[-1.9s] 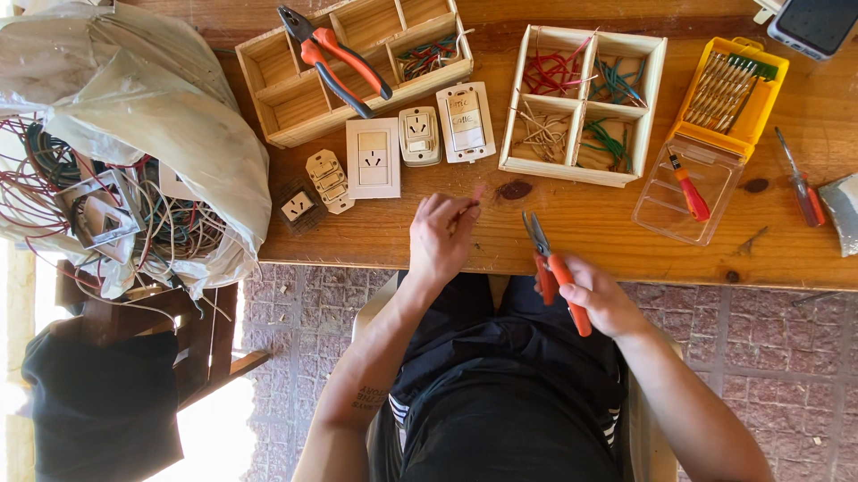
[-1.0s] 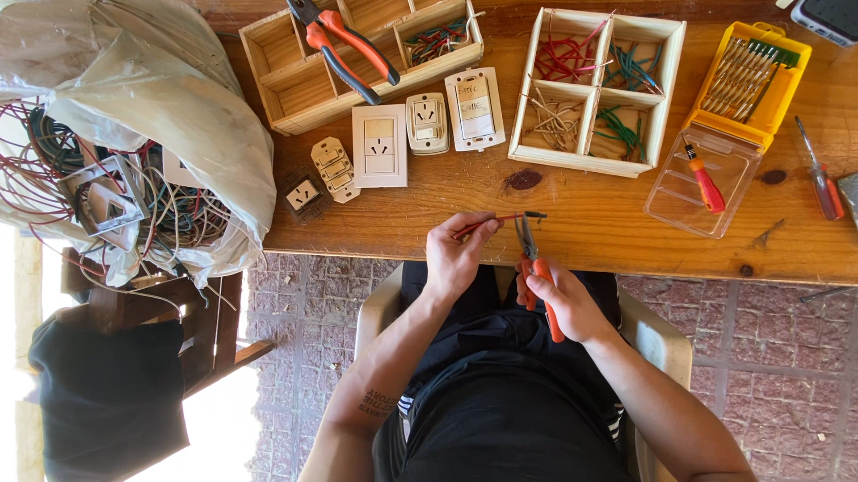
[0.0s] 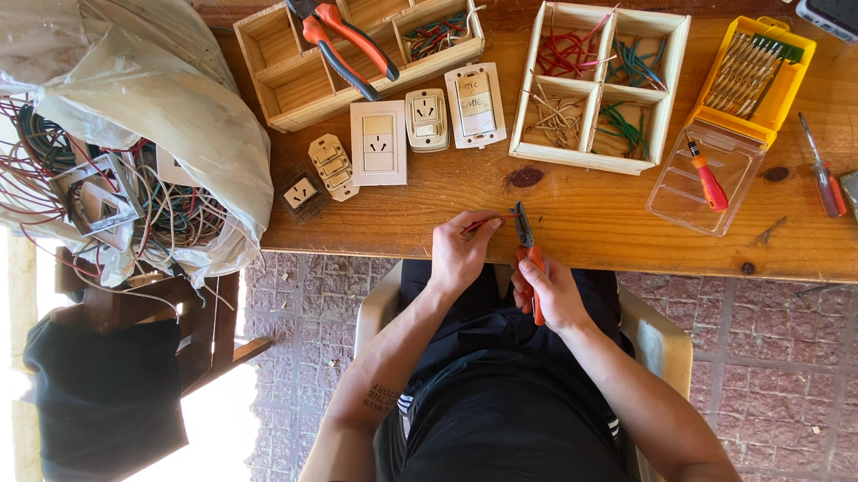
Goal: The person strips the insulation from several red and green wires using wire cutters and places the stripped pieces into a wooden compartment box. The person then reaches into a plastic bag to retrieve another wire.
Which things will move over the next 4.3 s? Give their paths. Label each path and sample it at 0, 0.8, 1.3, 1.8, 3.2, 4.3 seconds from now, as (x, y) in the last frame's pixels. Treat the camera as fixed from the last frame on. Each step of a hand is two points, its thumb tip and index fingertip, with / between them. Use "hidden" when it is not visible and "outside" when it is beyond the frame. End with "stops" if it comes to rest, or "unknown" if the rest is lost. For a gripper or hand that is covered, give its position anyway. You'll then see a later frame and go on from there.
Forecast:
orange-handled cutting shears: (531, 256) (535, 267) (545, 262) (549, 252) (511, 244) (536, 227)
short red wire: (488, 221) (505, 230) (508, 228) (500, 220) (472, 228) (482, 222)
left hand: (497, 219)/(498, 214) (505, 233)/(506, 230) (508, 233)/(513, 226) (500, 222)/(506, 217) (468, 228)/(473, 224) (476, 220)/(494, 209)
right hand: (522, 263)/(513, 270) (536, 272)/(516, 288) (571, 258)/(522, 272) (580, 249)/(522, 259) (474, 167)/(476, 164) (514, 266)/(570, 209)

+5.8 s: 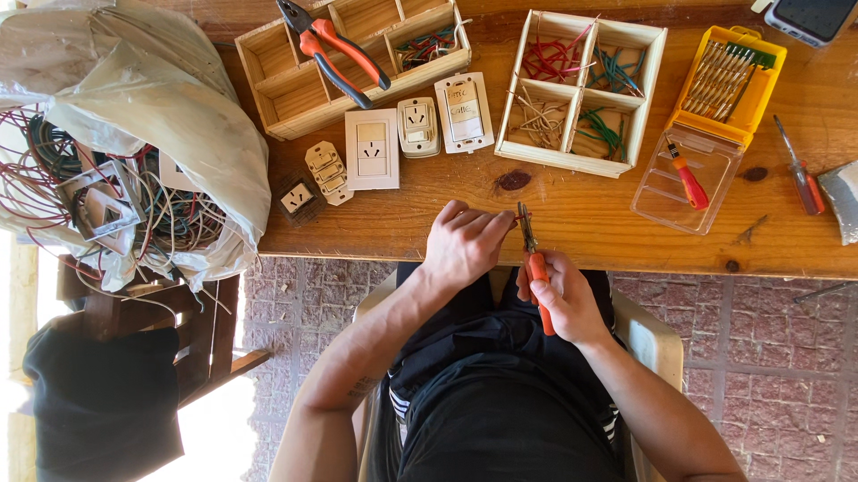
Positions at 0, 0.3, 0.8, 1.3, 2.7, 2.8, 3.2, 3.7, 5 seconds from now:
orange-handled cutting shears: (534, 260) (534, 258) (535, 260) (533, 257) (532, 268) (533, 268) (543, 270) (532, 228) (523, 231)
short red wire: (513, 218) (514, 216) (515, 217) (517, 214) (516, 226) (516, 226) (520, 227) (489, 210) (433, 203)
left hand: (504, 220)/(510, 219) (514, 220)/(513, 218) (516, 220)/(516, 226) (501, 220)/(512, 202) (509, 231)/(512, 224) (498, 239)/(511, 225) (516, 226)/(521, 242) (496, 211)/(496, 204) (433, 205)/(438, 202)
right hand: (532, 280)/(527, 258) (535, 279)/(530, 257) (537, 283)/(532, 259) (533, 276)/(532, 257) (535, 292)/(527, 265) (537, 292)/(529, 267) (538, 301)/(540, 258) (531, 254)/(551, 208) (589, 199)/(594, 194)

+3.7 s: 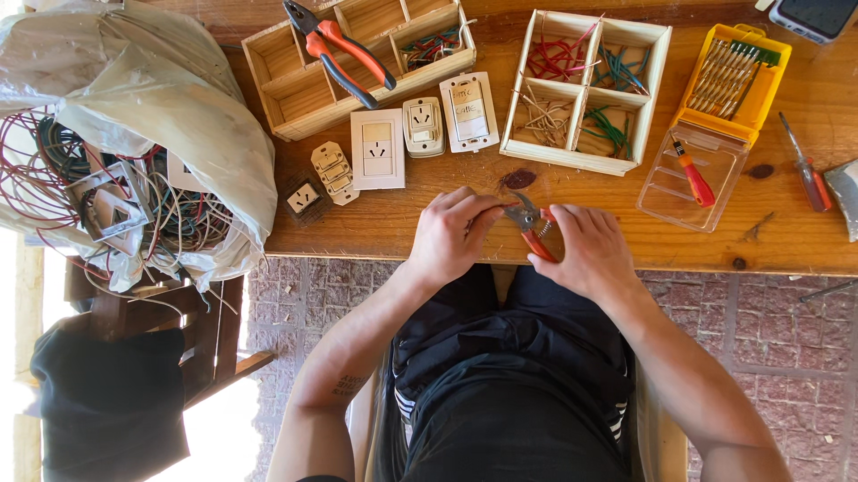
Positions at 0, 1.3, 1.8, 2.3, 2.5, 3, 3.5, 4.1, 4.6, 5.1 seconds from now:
short red wire: (493, 209) (438, 202) (442, 217) (463, 216) (489, 223) (514, 226) (505, 239) (502, 245) (513, 248) (516, 247)
left hand: (501, 210)/(500, 203) (438, 204)/(442, 200) (446, 220)/(452, 214) (454, 211)/(466, 220) (480, 211)/(490, 225) (498, 226)/(502, 230) (503, 241)/(498, 236) (501, 246)/(496, 243) (505, 248)/(501, 249) (510, 248)/(507, 249)
right hand: (535, 253)/(555, 207) (593, 198)/(599, 192) (417, 41)/(422, 31) (480, 217)/(470, 204) (498, 225)/(498, 221) (529, 229)/(528, 235) (556, 225)/(550, 252) (551, 237)/(551, 242) (526, 247)/(526, 245) (520, 247)/(522, 246)

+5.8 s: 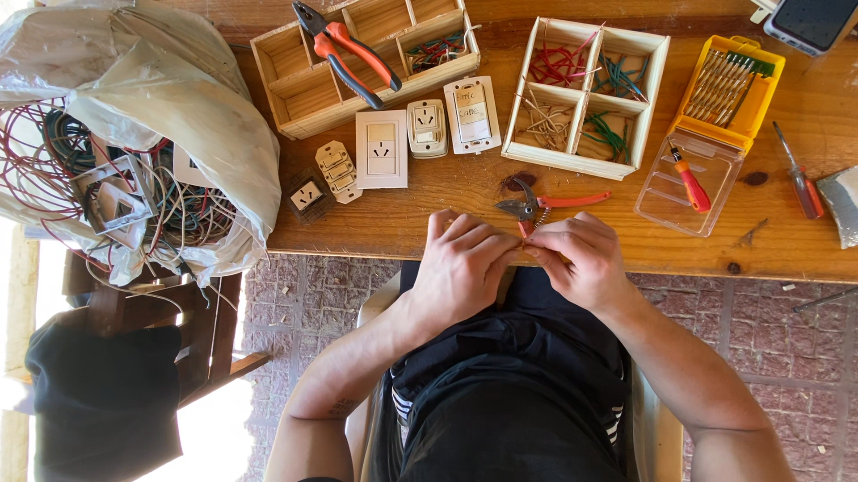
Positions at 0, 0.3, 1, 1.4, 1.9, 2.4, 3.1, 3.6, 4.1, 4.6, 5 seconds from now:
orange-handled cutting shears: (542, 214) (542, 214) (542, 214) (542, 214) (541, 221) (534, 265) (532, 264) (533, 266) (541, 260) (533, 212) (540, 208)
short red wire: (520, 244) (520, 244) (524, 248) (513, 245) (508, 234) (503, 224) (508, 225) (509, 227) (507, 225) (513, 232) (517, 233)
left hand: (520, 249)/(512, 249) (516, 245)/(509, 246) (522, 251)/(518, 247) (513, 247)/(510, 244) (503, 239)/(507, 236) (498, 225)/(501, 225) (502, 226)/(507, 226) (505, 226)/(509, 227) (504, 229)/(505, 226) (509, 235)/(510, 232) (513, 238)/(513, 234)
right hand: (525, 244)/(526, 241) (528, 246)/(529, 243) (532, 249)/(532, 239) (516, 259)/(563, 205) (545, 255)/(569, 219) (547, 296)/(515, 279) (542, 294)/(517, 288) (541, 294)/(520, 294) (554, 291)/(511, 262) (524, 237)/(555, 195) (518, 250)/(523, 227)

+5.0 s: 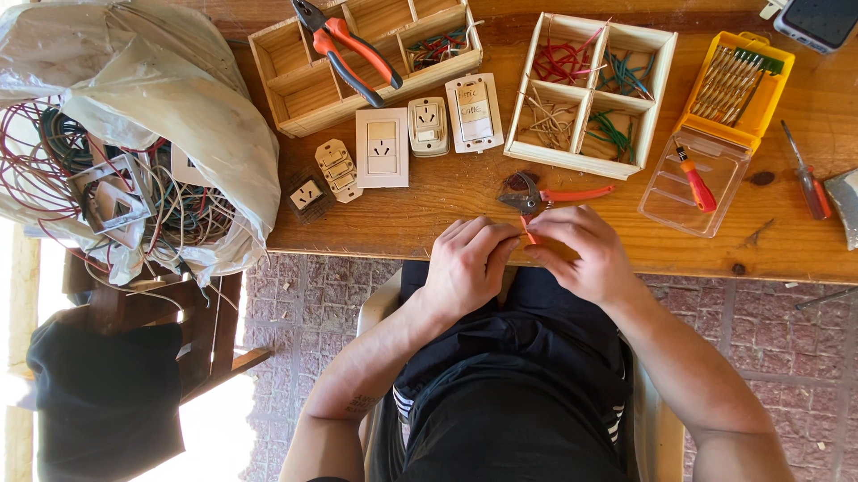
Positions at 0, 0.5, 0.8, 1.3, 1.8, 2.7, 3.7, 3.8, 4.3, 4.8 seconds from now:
orange-handled cutting shears: (544, 208) (544, 208) (544, 208) (549, 211) (539, 270) (536, 270) (551, 207) stops
short red wire: (520, 234) (526, 238) (517, 236) (505, 228) (502, 223) (500, 223) (519, 245) stops
left hand: (517, 239)/(516, 235) (520, 244)/(519, 242) (511, 241)/(513, 236) (499, 231)/(502, 231) (498, 227)/(496, 225) (495, 226)/(497, 225) (514, 248)/(513, 250) (515, 248)/(516, 251) (512, 250)/(509, 251) (512, 241)/(505, 248)
right hand: (521, 251)/(526, 227) (535, 239)/(530, 235) (547, 226)/(538, 218) (538, 242)/(576, 202) (553, 292)/(522, 274) (542, 292)/(526, 270) (525, 250)/(521, 248) (526, 248)/(528, 243) (529, 246)/(529, 243) (533, 245)/(536, 243)

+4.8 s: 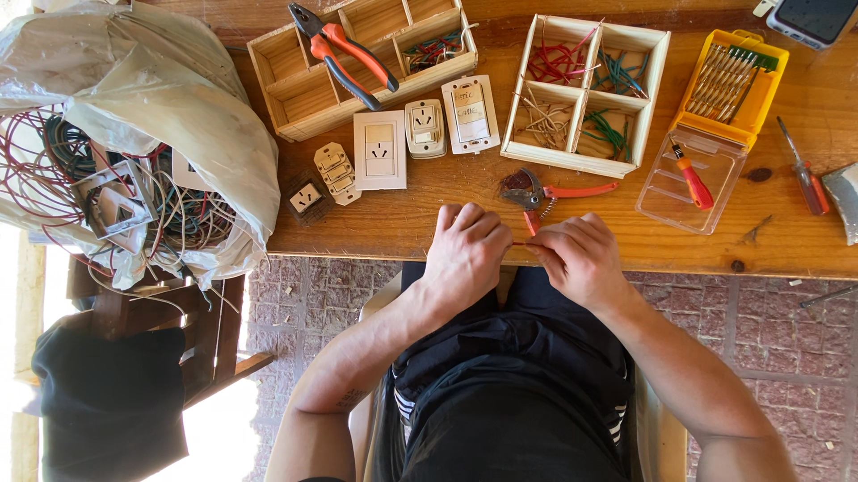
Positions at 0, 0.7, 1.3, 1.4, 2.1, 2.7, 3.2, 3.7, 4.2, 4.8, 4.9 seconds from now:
orange-handled cutting shears: (546, 205) (546, 205) (546, 205) (546, 205) (546, 205) (537, 267) (530, 253) (532, 249) (530, 246) (530, 252) (531, 253)
short red wire: (517, 244) (520, 228) (513, 189) (514, 189) (495, 190) (496, 203) (504, 206) stops
left hand: (508, 240)/(501, 247) (511, 231)/(504, 230) (508, 211)/(512, 192) (512, 204)/(509, 189) (487, 196)/(497, 186) (488, 206)/(493, 199) (500, 211)/(503, 205) (504, 207)/(509, 212) (492, 206)/(503, 200) (492, 206)/(498, 206) (505, 207)/(502, 205)
right hand: (528, 243)/(531, 241) (533, 224)/(535, 224) (546, 216)/(548, 218) (544, 217)/(544, 220) (525, 250)/(573, 194) (532, 290)/(529, 247) (524, 274)/(525, 240) (530, 270)/(535, 236) (523, 271)/(530, 237) (526, 278)/(529, 240) (526, 279)/(530, 241)

